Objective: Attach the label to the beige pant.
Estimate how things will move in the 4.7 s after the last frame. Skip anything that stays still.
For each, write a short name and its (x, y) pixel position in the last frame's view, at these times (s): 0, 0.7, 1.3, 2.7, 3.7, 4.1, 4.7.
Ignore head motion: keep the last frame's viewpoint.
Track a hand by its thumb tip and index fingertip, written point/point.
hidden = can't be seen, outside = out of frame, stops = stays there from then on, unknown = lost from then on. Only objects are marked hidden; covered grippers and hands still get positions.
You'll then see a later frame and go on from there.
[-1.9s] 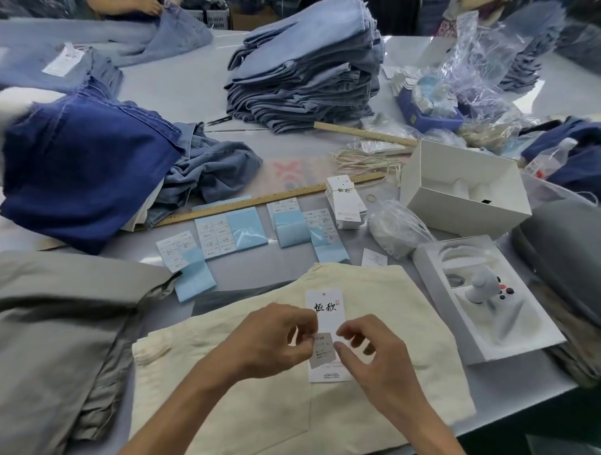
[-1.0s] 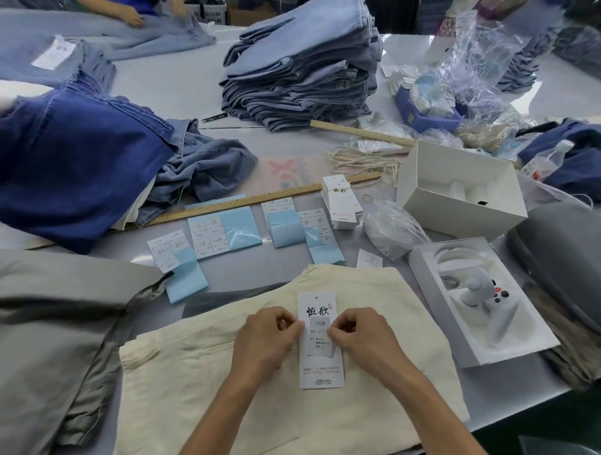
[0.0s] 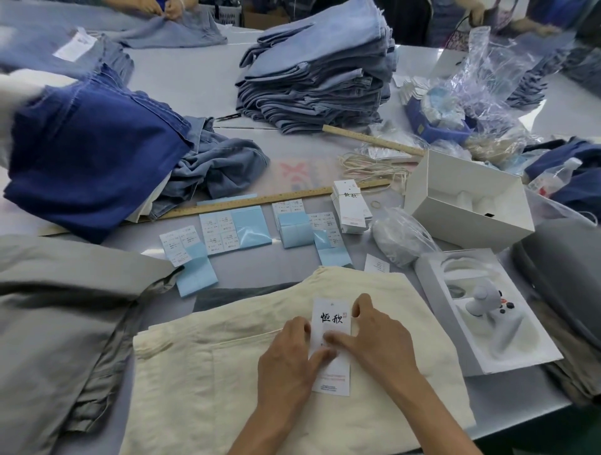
thin white tag string: hidden hidden hidden (369, 240) (332, 318) (333, 338) (317, 317)
left hand: (333, 344)/(310, 335) (321, 310)/(318, 314) (400, 221)/(394, 229) (365, 236)/(361, 239) (295, 330)/(302, 321) (293, 324)/(300, 324) (307, 316)/(314, 304)
right hand: (328, 325)/(360, 316) (422, 244)/(416, 238) (418, 222)/(410, 218) (376, 236)/(377, 241) (366, 305)/(369, 303) (376, 325)/(372, 309) (323, 324)/(319, 320)

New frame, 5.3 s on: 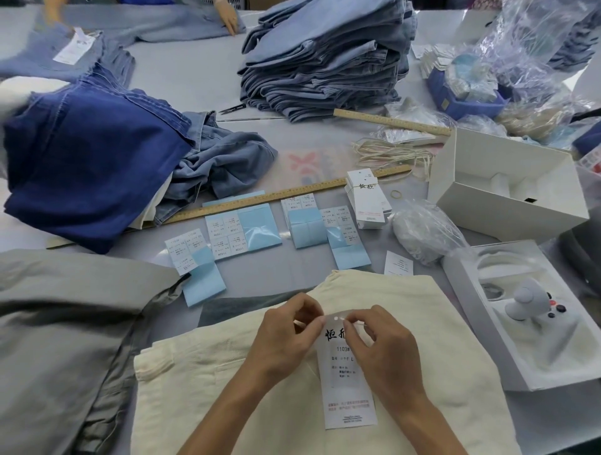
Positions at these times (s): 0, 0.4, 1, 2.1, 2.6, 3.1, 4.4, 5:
white paper hang tag: (345, 372) (343, 371) (340, 379) (286, 392) (289, 395) (273, 360) (239, 335) (237, 334)
thin white tag string: (329, 320) (326, 320) (314, 327) (222, 354) (180, 414) (159, 369) (154, 372) (171, 362)
left hand: (325, 317)/(323, 318) (324, 321)/(323, 321) (323, 326)/(329, 319) (220, 361)/(223, 361) (176, 420)/(177, 424) (156, 371)/(147, 367) (165, 374)/(166, 376) (166, 381)/(167, 380)
right hand: (348, 325)/(348, 324) (339, 322)/(337, 321) (330, 329)/(329, 324) (217, 357)/(217, 344) (180, 416)/(180, 418) (158, 367)/(158, 371) (163, 359)/(172, 368) (225, 335)/(214, 326)

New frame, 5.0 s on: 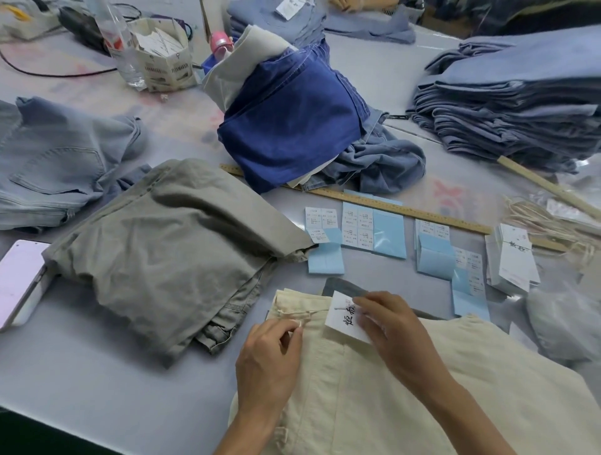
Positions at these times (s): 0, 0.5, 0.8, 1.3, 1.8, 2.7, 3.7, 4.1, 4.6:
white paper hang tag: (357, 321) (365, 321) (366, 319) (380, 350) (311, 296) (311, 305) (314, 299) stops
small white size sticker: hidden hidden hidden (376, 351) (306, 293) (305, 299) (307, 295) stops
thin white tag string: (309, 314) (308, 315) (309, 313) (312, 319) (326, 328) (326, 329) stops
left hand: (301, 328)/(303, 327) (293, 329)/(294, 324) (294, 329)/(297, 321) (311, 329)/(316, 333) (328, 337)/(324, 335) (325, 336)/(323, 329) (328, 337)/(327, 334) stops
right hand: (362, 318)/(355, 304) (357, 306)/(350, 302) (369, 303)/(362, 306) (391, 327)/(393, 340) (337, 328)/(331, 329) (337, 342)/(328, 340) (328, 345)/(328, 334) stops

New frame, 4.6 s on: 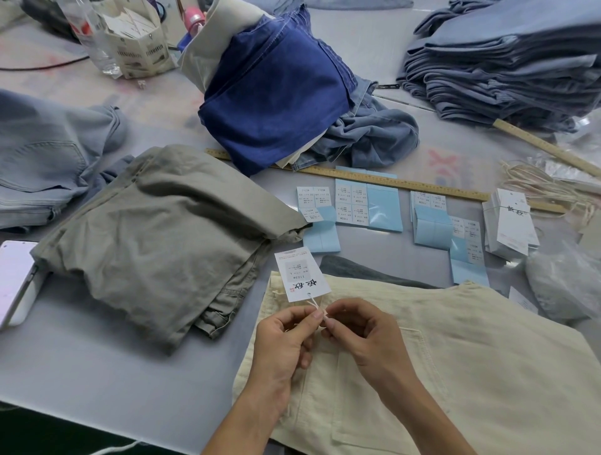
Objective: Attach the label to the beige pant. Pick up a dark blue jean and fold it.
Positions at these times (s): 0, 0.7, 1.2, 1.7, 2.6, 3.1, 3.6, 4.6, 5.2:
white paper hang tag: (301, 274) (302, 271) (312, 248) (409, 314) (372, 316) (372, 316) hidden hidden hidden
small white size sticker: (300, 272) (299, 271) (312, 248) (397, 313) hidden hidden hidden hidden hidden
thin white tag string: (318, 310) (315, 301) (305, 290) (307, 292) (311, 297) (311, 297) hidden hidden hidden
dark blue jeans: (274, 94) (274, 94) (274, 94) (274, 94) (274, 94) (274, 94) (274, 94) (279, 102) (284, 132)
left hand: (324, 316)/(323, 315) (274, 298)/(277, 319) (305, 248)/(307, 248) (377, 275)/(384, 274) (218, 196)/(220, 213) (159, 250)/(133, 238) (241, 123)/(225, 128) (196, 79)/(184, 74) (272, 54)/(267, 49)
right hand: (324, 323)/(325, 313) (331, 336)/(322, 318) (361, 323)/(353, 313) (410, 320)/(419, 307) (360, 339)/(358, 309) (354, 298)/(339, 301) (302, 212)/(295, 203) (250, 116)/(242, 103) (295, 123)/(303, 120)

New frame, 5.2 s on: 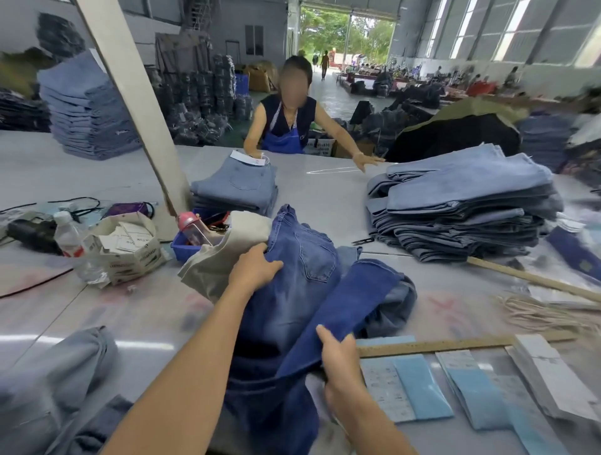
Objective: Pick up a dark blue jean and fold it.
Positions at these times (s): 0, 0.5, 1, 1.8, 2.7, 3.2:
dark blue jeans: (296, 324) (307, 284) (299, 291) (283, 306) (283, 303) (285, 297)
left hand: (280, 264)/(273, 255) (260, 298)/(253, 286) (293, 286)/(265, 259) (276, 316)/(264, 304) (240, 327)/(236, 327) (261, 309)/(254, 301)
right hand: (320, 332)/(324, 323) (306, 214)/(301, 212) (314, 209)/(312, 212) (336, 268)/(334, 273) (341, 241)/(349, 244) (336, 241)/(339, 244)

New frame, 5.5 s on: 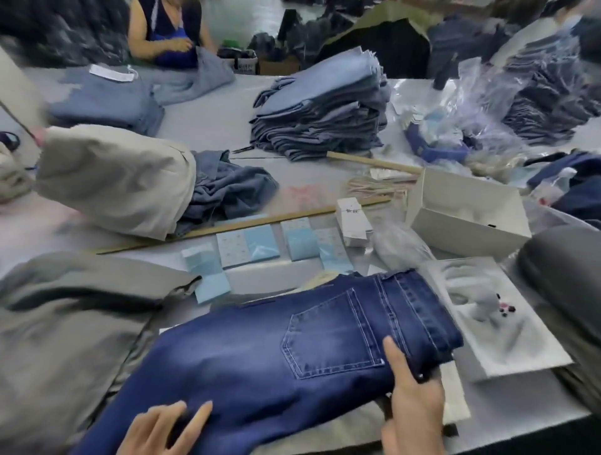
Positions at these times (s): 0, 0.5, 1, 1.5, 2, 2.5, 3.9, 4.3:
dark blue jeans: hidden (283, 387) (299, 379) (276, 351) (296, 346) (309, 349) (308, 342) (306, 344)

